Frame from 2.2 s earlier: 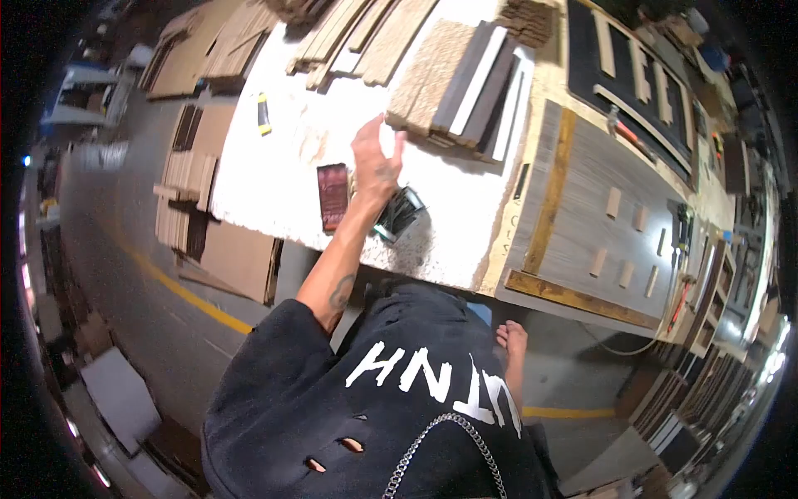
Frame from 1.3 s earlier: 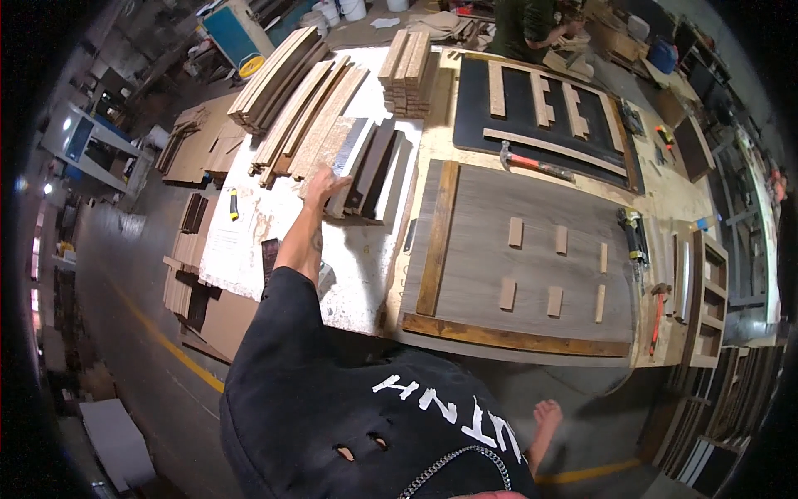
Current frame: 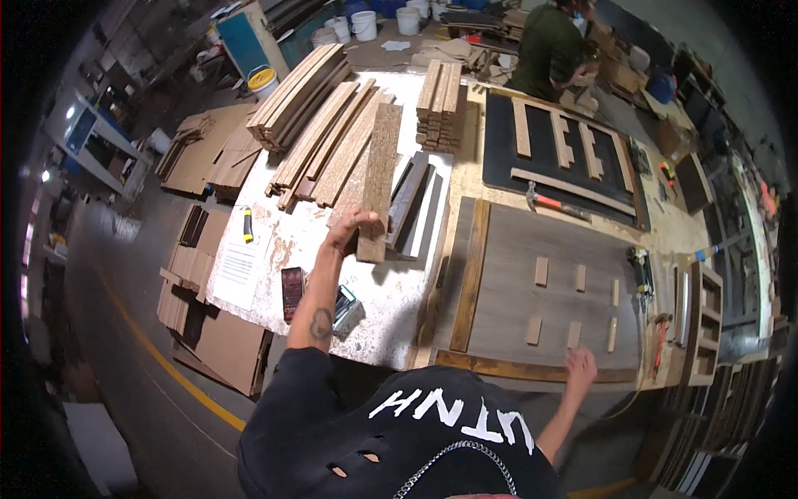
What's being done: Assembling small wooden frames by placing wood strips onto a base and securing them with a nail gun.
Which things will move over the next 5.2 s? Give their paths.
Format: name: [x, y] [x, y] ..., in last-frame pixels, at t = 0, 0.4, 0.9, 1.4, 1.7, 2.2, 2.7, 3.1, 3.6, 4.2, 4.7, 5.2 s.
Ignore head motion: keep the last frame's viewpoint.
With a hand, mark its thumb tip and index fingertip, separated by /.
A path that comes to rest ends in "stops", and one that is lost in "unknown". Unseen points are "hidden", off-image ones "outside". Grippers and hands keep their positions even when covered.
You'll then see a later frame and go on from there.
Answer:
particleboard strip with glossy dark edge: [379, 178] [502, 278] [487, 284] [482, 280] [497, 274] [480, 273] [473, 267] stops
particleboard strip with brown edge: [372, 185] [484, 283] [374, 308] [430, 317] [515, 302] [612, 342] [613, 314] stops
left hand: [375, 217]/[381, 211] [484, 325]/[467, 314] [376, 318]/[378, 327] [424, 333]/[424, 342] [502, 337]/[499, 326] [471, 291]/[449, 272] [458, 288]/[440, 270] [461, 289]/[440, 273] [458, 288]/[436, 273] [473, 291]/[456, 276] [478, 292]/[463, 278] [460, 288]/[440, 274]
right hand: [579, 352]/[578, 347] [483, 299]/[486, 297] [476, 285]/[494, 283] [468, 281]/[486, 279] [505, 317]/[499, 317] [600, 349]/[602, 351] [599, 331]/[613, 322] stops

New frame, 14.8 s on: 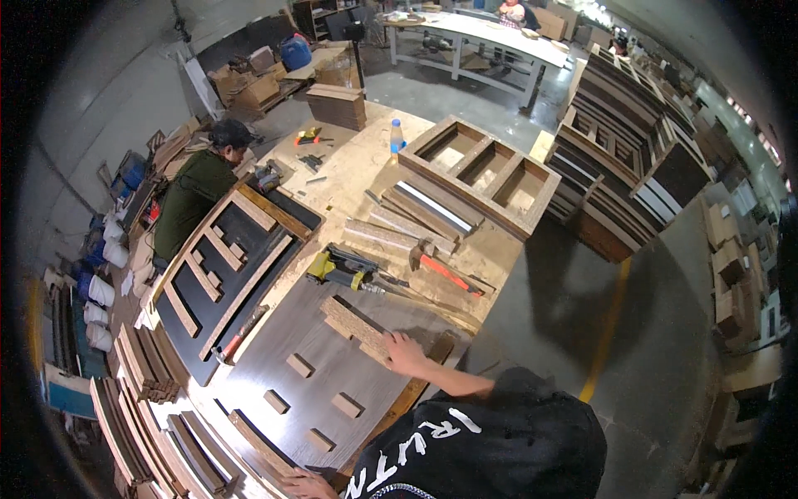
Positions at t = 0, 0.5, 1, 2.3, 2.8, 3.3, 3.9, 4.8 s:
left hand: [293, 466]/[278, 477] [311, 468]/[297, 478] [305, 471]/[286, 472] unknown
right hand: [388, 361]/[388, 335] [420, 386]/[417, 366] [403, 372]/[406, 349] [408, 373]/[408, 351] [399, 374]/[400, 353] [346, 383]/[347, 367] [391, 333]/[390, 323] [415, 350]/[413, 341]

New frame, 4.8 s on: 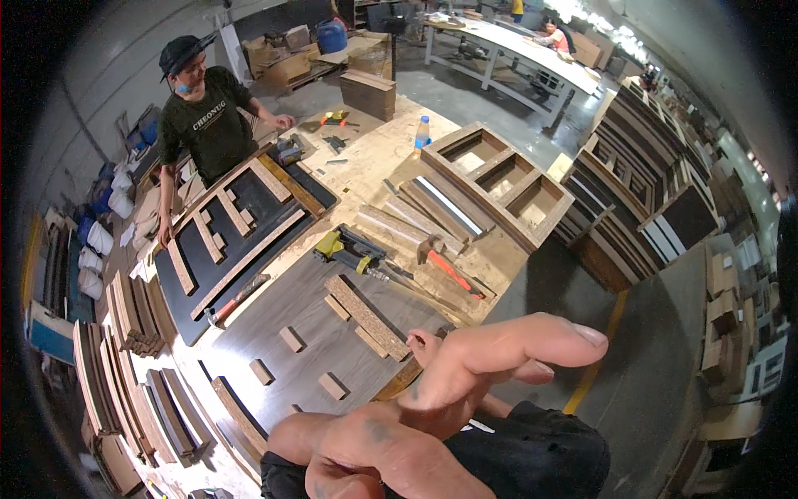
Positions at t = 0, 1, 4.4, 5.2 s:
left hand: [416, 416]/[509, 374] [555, 440]/[582, 384] unknown
right hand: [417, 340]/[417, 330] [418, 340]/[415, 336] [313, 395]/[315, 375] [317, 390]/[317, 369]

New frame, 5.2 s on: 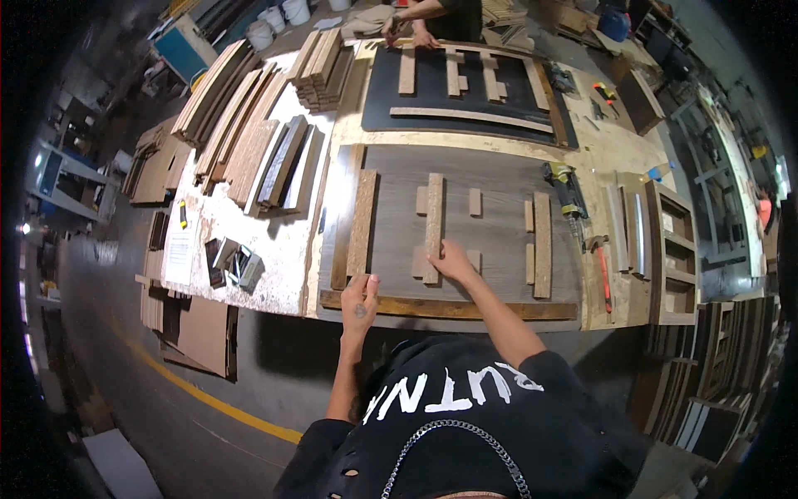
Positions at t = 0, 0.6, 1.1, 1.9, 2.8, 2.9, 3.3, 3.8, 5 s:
particleboard strip with white edge: hidden [627, 224] [624, 219] [582, 216] [587, 235] [552, 237] [493, 235] [482, 238] [475, 236]
left hand: [374, 277]/[374, 279] [422, 277]/[407, 257] [416, 285]/[398, 268] [425, 279]/[406, 264] [425, 277]/[405, 263] [427, 278]/[407, 263] [434, 275]/[412, 262] [436, 274]/[414, 263] [418, 279]/[399, 269]
right hand: [429, 258]/[442, 242] [629, 258]/[632, 260] [614, 245]/[626, 247] [584, 237]/[576, 235] [581, 244]/[578, 246] [554, 254]/[551, 256] [498, 261]/[504, 250] [475, 257]/[485, 233] [468, 250]/[484, 222]

